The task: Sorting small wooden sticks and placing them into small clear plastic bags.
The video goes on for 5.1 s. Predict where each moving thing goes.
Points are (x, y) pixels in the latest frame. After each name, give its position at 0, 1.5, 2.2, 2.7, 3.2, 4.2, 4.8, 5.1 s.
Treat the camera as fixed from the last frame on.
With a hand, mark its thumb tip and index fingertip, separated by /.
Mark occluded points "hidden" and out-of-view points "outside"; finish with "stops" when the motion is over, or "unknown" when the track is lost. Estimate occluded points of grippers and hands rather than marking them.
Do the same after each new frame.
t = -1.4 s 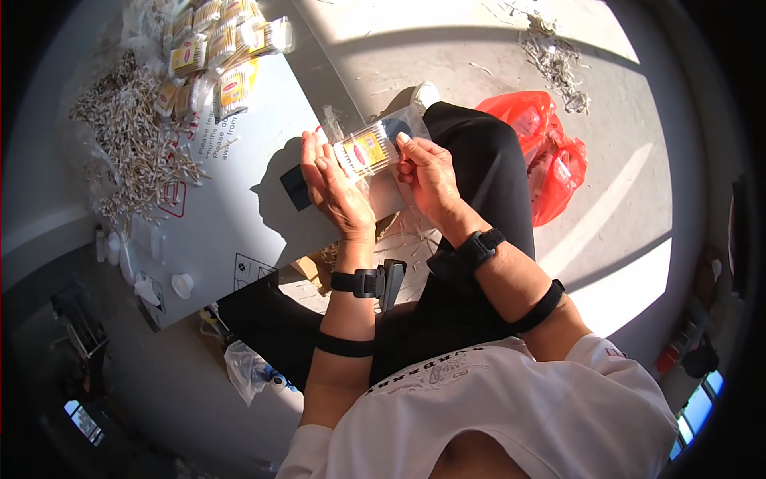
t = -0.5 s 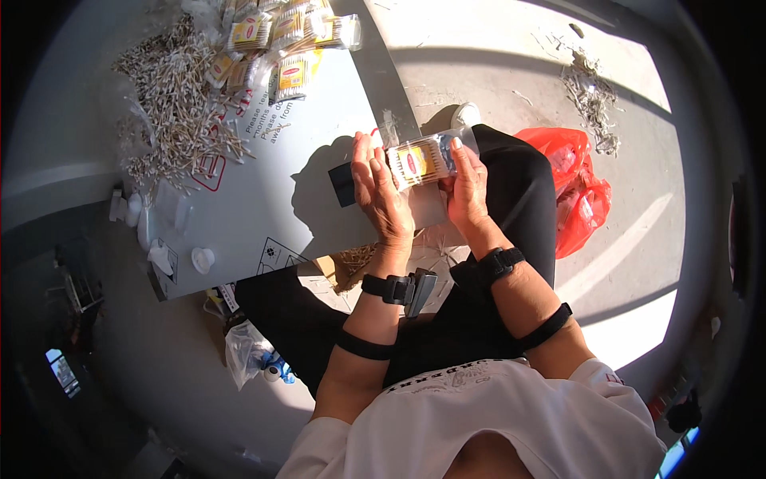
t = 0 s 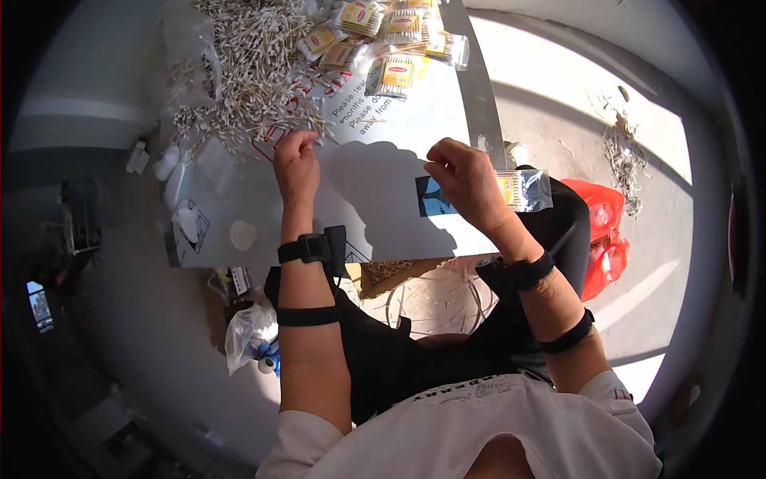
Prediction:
small bunch of wooden cotton swabs: hidden hidden (364, 158) (364, 158) (365, 158) (376, 208) stops
left hand: (309, 146)/(311, 134) (315, 130)/(305, 129) (348, 194)/(348, 174) (345, 193)/(346, 179) (372, 208)/(372, 205) (371, 213)/(356, 193) (347, 218)/(335, 196) (334, 199)/(331, 187)
right hand: (431, 167)/(435, 159) (340, 115)/(352, 109) (385, 173)/(388, 170) (369, 199)/(377, 183) (389, 166)/(397, 159) (376, 174)/(373, 162) (402, 232)/(407, 215) (399, 213)/(396, 199)

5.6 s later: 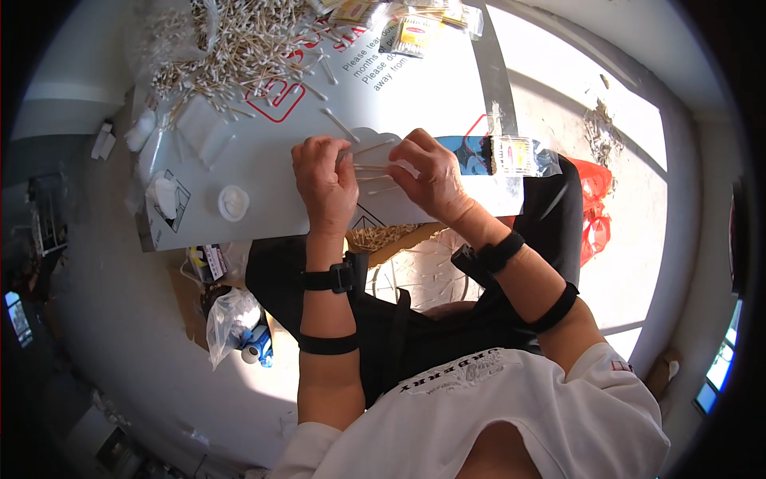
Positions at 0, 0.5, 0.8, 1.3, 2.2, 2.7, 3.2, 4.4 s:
small bunch of wooden cotton swabs: (373, 171) (389, 173) (387, 168) (381, 151) (385, 150) (379, 147) stops
left hand: (354, 158)/(351, 148) (392, 178)/(374, 150) (397, 183)/(384, 161) (392, 165)/(364, 124) stops
right hand: (388, 169)/(393, 159) (374, 122)/(377, 119) (335, 97)/(342, 91) (368, 102)/(373, 99) (367, 106)/(363, 104) (419, 194)/(419, 186) (377, 80)/(367, 65) (385, 100)/(384, 94)

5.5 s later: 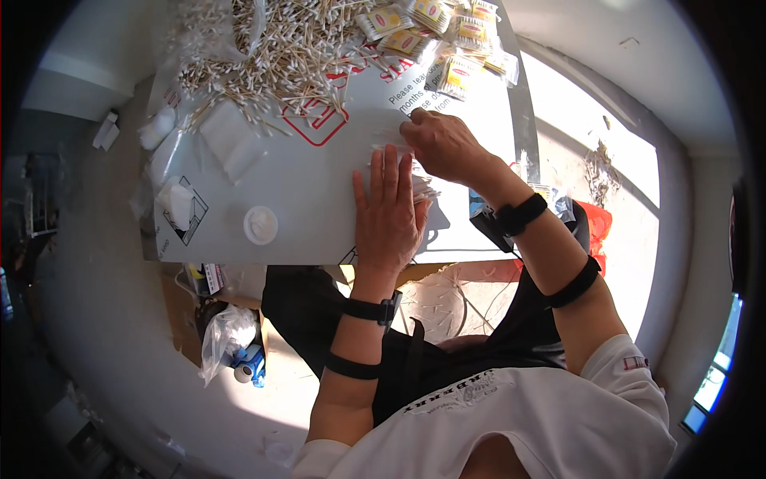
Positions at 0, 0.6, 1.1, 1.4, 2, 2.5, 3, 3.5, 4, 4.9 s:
left hand: (426, 201)/(405, 157) (419, 202)/(403, 159) (424, 202)/(402, 157) (424, 203)/(402, 159) (427, 203)/(402, 159) (425, 200)/(403, 159) (423, 201)/(400, 157) (424, 201)/(401, 158) (412, 193)/(391, 151) (424, 177)/(397, 137)
right hand: (418, 136)/(420, 134) (334, 126)/(334, 112) (392, 136)/(395, 129) (326, 92)/(342, 79) (361, 76)/(367, 75) (398, 112)/(409, 108) (406, 133)/(411, 132) (404, 111)/(405, 108) (453, 152)/(441, 138) (467, 166)/(464, 147)

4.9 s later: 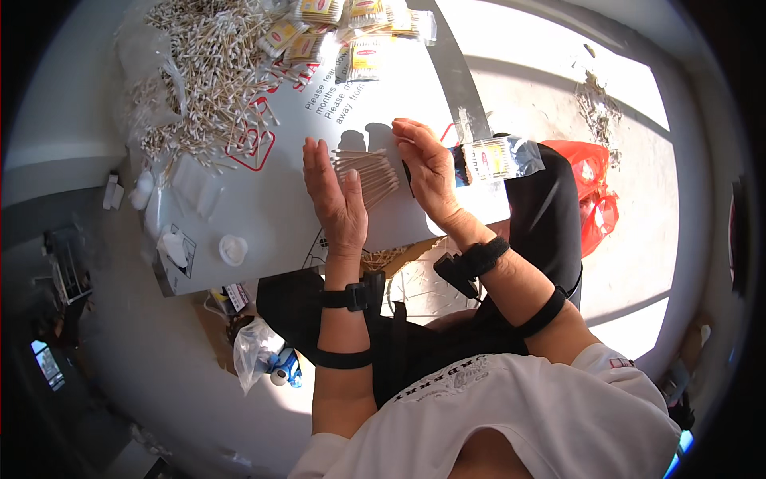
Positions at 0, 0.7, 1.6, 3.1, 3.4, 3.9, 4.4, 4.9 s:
left hand: (354, 169)/(319, 140) (363, 205)/(325, 158) (362, 171)/(357, 136) (335, 181)/(303, 155) (346, 176)/(314, 148) (393, 210)/(366, 161) (359, 219)/(345, 183) (347, 161)/(344, 136)
right hand: (400, 143)/(392, 124) (413, 190)/(416, 190) (371, 223)/(363, 212) (409, 162)/(403, 136) (410, 145)/(405, 123) (393, 167)/(395, 166) (410, 201)/(412, 190) (399, 215)/(406, 208)

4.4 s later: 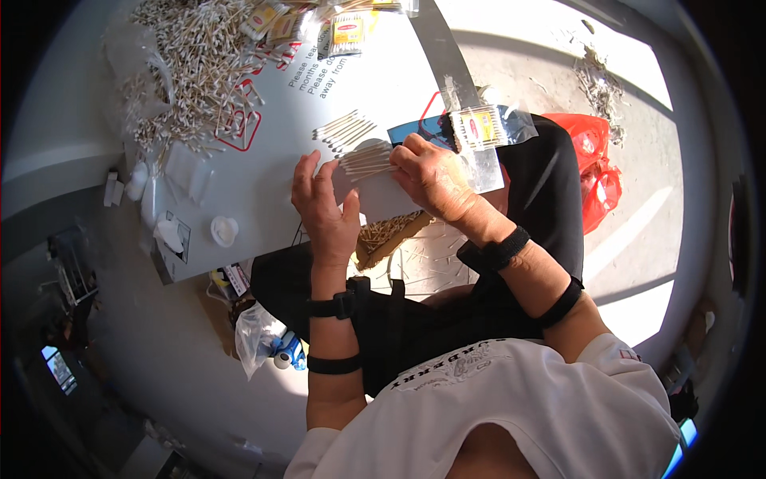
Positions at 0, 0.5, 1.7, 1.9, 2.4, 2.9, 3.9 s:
left hand: (346, 195)/(330, 159) (332, 137)/(327, 112) (341, 191)/(302, 158) (315, 179)/(291, 148) (343, 139)/(347, 124) (318, 144)/(309, 116) (364, 198)/(361, 179)
right hand: (397, 174)/(399, 163) (387, 189)/(393, 182) (385, 176)/(389, 171) (391, 227)/(391, 213) (374, 189)/(367, 188) (387, 124)/(382, 97) (404, 133)/(402, 129)

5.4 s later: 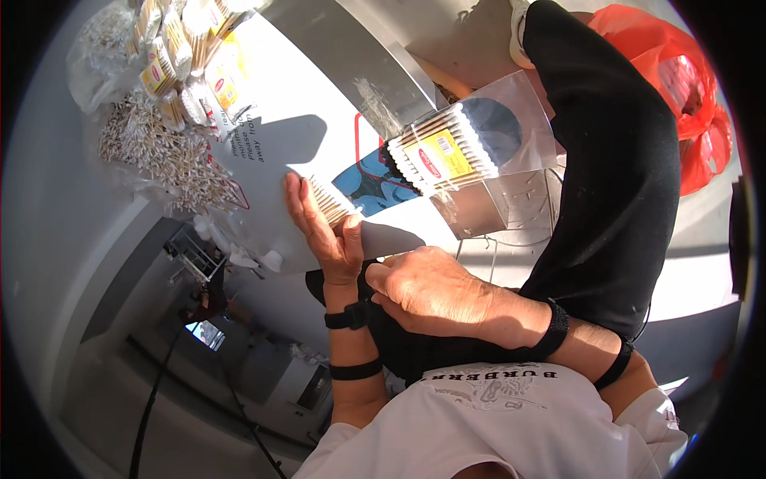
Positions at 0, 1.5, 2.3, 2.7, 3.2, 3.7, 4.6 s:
small bunch of wooden cotton swabs: (330, 201) (325, 198) (343, 186) (332, 192) (348, 181) (353, 181) (353, 176)
left hand: (360, 217)/(303, 180) (268, 232)/(264, 174) (378, 203)/(306, 170) (278, 207)/(262, 164) (391, 201)/(319, 172) unknown
right hand: (382, 297)/(391, 287) (319, 171)/(305, 129) (345, 169)/(330, 133) (323, 162)/(309, 129) (371, 189)/(370, 188) (375, 186)/(370, 182) (360, 173)/(357, 168)

